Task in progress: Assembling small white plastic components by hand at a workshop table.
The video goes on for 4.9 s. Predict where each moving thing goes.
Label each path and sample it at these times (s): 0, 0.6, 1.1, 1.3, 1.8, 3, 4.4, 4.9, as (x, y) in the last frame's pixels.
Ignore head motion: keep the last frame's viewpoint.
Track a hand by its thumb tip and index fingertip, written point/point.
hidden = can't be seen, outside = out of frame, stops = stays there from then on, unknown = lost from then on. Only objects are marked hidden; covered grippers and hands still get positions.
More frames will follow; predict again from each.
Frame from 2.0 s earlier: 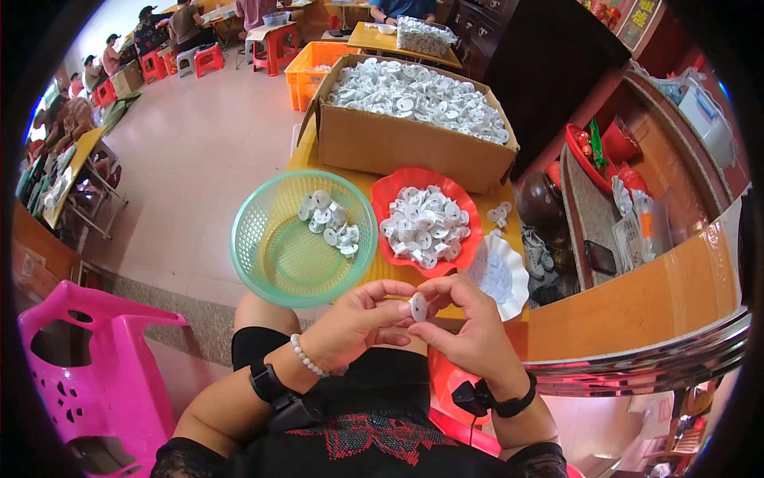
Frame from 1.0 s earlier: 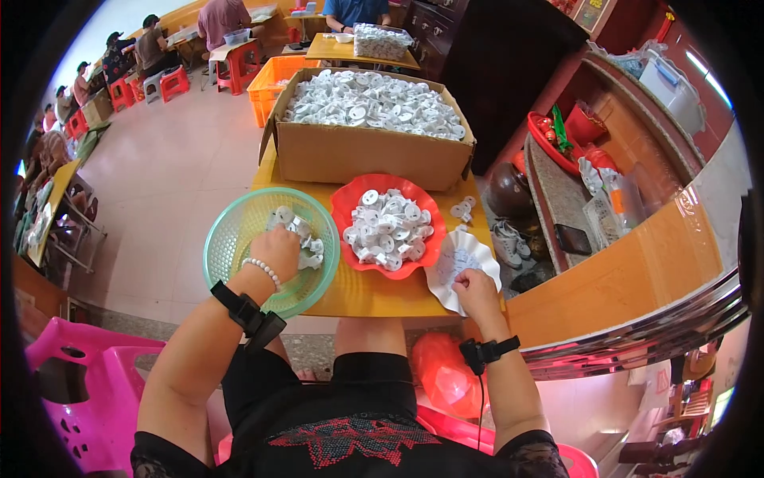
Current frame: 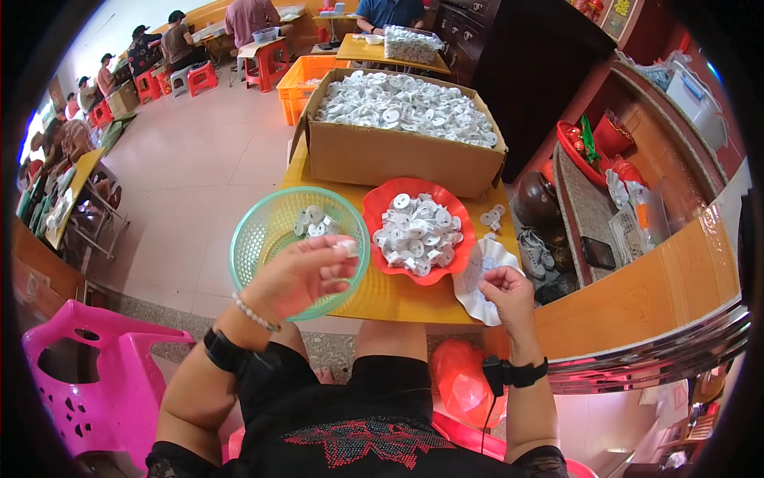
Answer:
white round plastic component: (346, 249) (397, 300) (390, 306) (393, 308) (396, 307) (403, 310) hidden hidden
left hand: (339, 246)/(353, 244) (385, 290)/(404, 285) (370, 301)/(388, 292) (372, 303)/(388, 290) (387, 311)/(396, 296) (397, 316)/(401, 301) (321, 265)/(315, 256) (327, 280)/(356, 264)
right hand: (482, 283)/(484, 279) (414, 309)/(412, 302) (407, 312)/(411, 304) (409, 310)/(415, 304) (410, 312)/(416, 308) (415, 315)/(422, 313) (479, 289)/(483, 287) (489, 289)/(493, 288)

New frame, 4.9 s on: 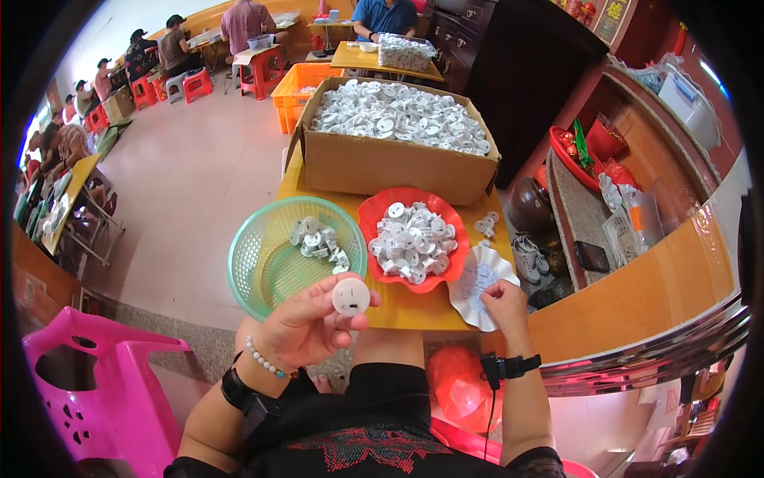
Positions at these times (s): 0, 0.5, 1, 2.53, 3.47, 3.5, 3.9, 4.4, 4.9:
white round plastic component: (351, 298) (373, 321) (402, 315) (404, 325) (397, 314) (396, 314) hidden hidden hidden
white round plastic component: (340, 264) (340, 264) (340, 264) (340, 264) (340, 264) (340, 264) (340, 264) (348, 272) (358, 281)
left hand: (324, 290)/(353, 274) (350, 312)/(375, 294) (384, 321)/(403, 291) (397, 332)/(407, 307) (395, 317)/(397, 304) (395, 317)/(397, 304) (334, 257)/(334, 247) (331, 287)/(330, 279) (354, 294)/(365, 264)
right hand: (485, 295)/(488, 293) (488, 291)/(488, 289) (452, 305)/(455, 300) (423, 327)/(430, 321) (402, 326)/(406, 308) (401, 325)/(405, 307) (447, 232)/(456, 222) (479, 298)/(482, 291) (489, 289)/(488, 286)

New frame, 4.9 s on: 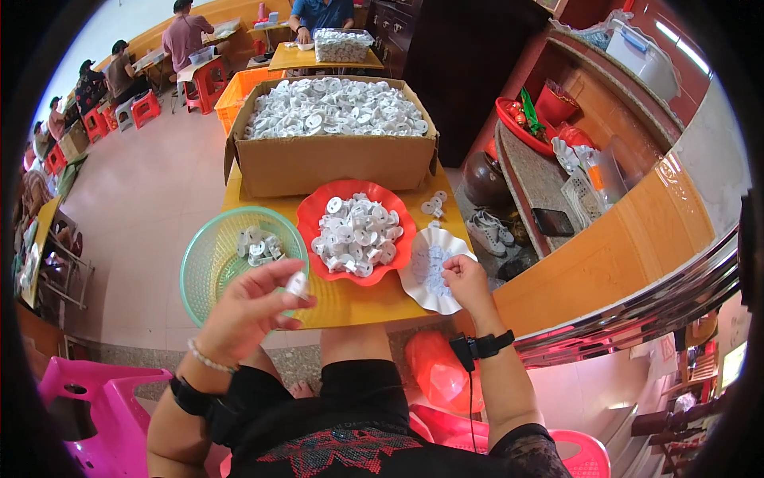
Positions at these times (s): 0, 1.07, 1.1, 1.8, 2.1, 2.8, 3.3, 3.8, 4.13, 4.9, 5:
white round plastic component: (296, 284) (359, 325) (358, 324) (369, 325) (367, 327) (360, 329) (361, 325) (363, 324) (361, 325) (349, 308) (349, 303)
left hand: (292, 298)/(302, 266) (362, 342)/(366, 308) (361, 341)/(365, 308) (370, 343)/(373, 304) (367, 343)/(372, 304) (363, 341)/(369, 306) (363, 338)/(368, 303) (364, 338)/(369, 303) (367, 338)/(371, 304) (353, 316)/(361, 300) (353, 308)/(361, 295)
right hand: (447, 271)/(445, 268) (453, 265)/(452, 264) (453, 265)/(452, 264) (429, 286)/(427, 281) (382, 318)/(380, 312) (374, 321)/(374, 315) (376, 318)/(378, 311) (375, 315)/(378, 310) (376, 320)/(375, 315) (366, 324)/(358, 305) (362, 311)/(358, 294)

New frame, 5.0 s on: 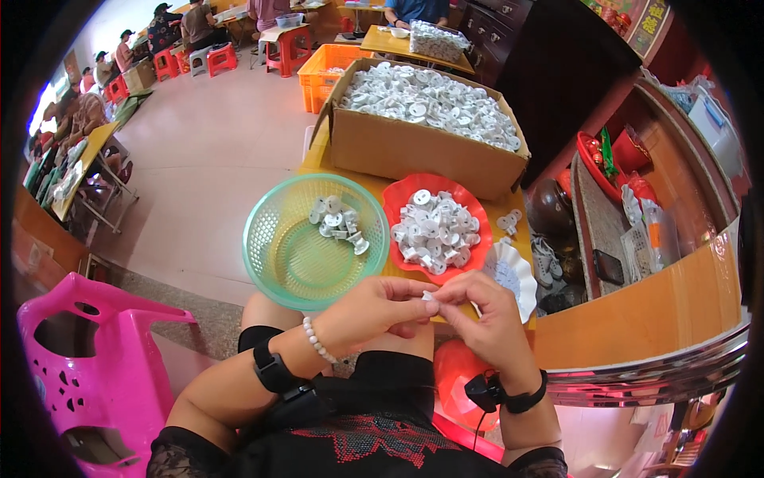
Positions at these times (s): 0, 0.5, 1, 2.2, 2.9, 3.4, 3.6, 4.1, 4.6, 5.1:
white round plastic component: (359, 245) (359, 245) hidden (429, 327) (421, 325) (424, 322) (419, 318) (423, 316) (420, 315) hidden
left hand: (434, 303)/(438, 292) (355, 253)/(359, 237) (349, 260)/(352, 249) (416, 332)/(430, 308) (417, 332)/(426, 308) (421, 328)/(429, 308) (414, 326)/(425, 304) (419, 323)/(429, 300) (415, 318)/(425, 307) (441, 242)/(451, 246)
right hand: (441, 308)/(441, 291) (490, 236)/(488, 231) (495, 288)/(497, 286) (460, 322)/(457, 312) (448, 325)/(443, 322) (444, 327)/(450, 318) (439, 329)/(443, 316) (441, 323)/(446, 318) (430, 314)/(432, 310) (453, 371)/(455, 366)

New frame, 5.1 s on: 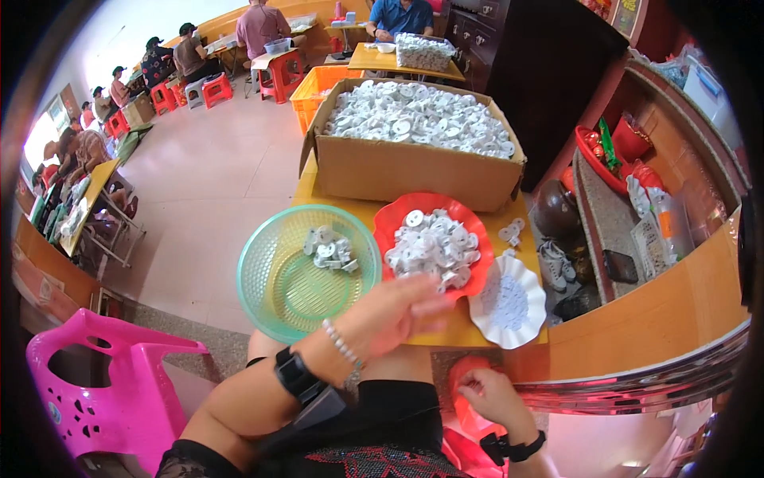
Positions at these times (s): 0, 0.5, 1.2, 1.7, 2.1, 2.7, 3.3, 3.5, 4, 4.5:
left hand: (430, 263)/(443, 266) (302, 309)/(323, 301) (277, 279)/(281, 271) (286, 284)/(291, 281) (276, 284)/(280, 281) (297, 293)/(297, 292) (313, 280)/(309, 279) (307, 267)/(297, 257) (338, 265)/(325, 252) (322, 304)/(334, 281)
right hand: (462, 391)/(464, 385) (447, 411)/(444, 409) (429, 427)/(430, 429) (415, 417)/(415, 417) (397, 433)/(397, 432) (373, 425)/(371, 425) (362, 397)/(359, 395) (384, 385)/(381, 383) (448, 386)/(449, 381) (460, 370)/(458, 366)

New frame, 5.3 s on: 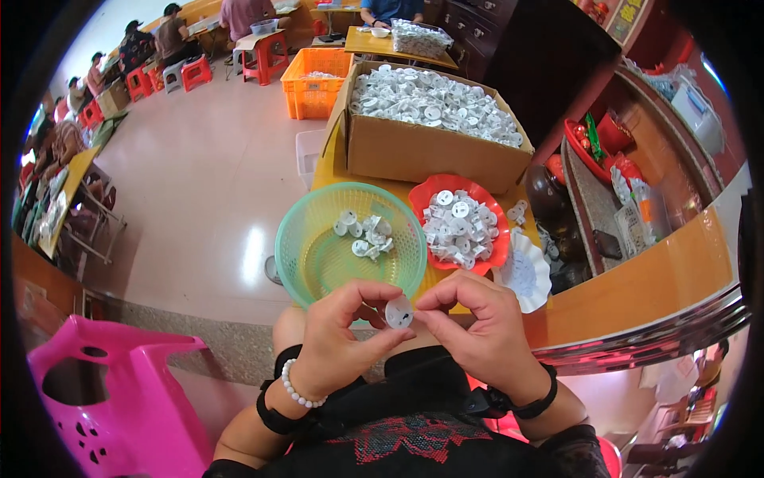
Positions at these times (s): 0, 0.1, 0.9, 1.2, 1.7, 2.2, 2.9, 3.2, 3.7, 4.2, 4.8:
white round plastic component: (399, 313) (408, 320) (443, 326) (443, 327) (448, 334) (444, 324) (446, 325) (445, 326) (446, 323) (460, 296) hidden
left hand: (407, 331)/(397, 294) (418, 336)/(405, 302) (448, 336)/(442, 310) (447, 339)/(442, 306) (450, 349)/(445, 317) (452, 336)/(441, 311) (447, 337)/(444, 311) (449, 338)/(446, 306) (452, 339)/(442, 296) (446, 321)/(446, 263) (349, 230)/(358, 214)
right hand: (428, 313)/(426, 303) (430, 316)/(430, 308) (457, 326)/(459, 319) (455, 322)/(458, 313) (456, 334)/(455, 323) (456, 324)/(461, 318) (458, 324)/(464, 314) (456, 325)/(462, 315) (456, 320)/(460, 315) (468, 294)/(463, 283) (518, 284)/(519, 276)

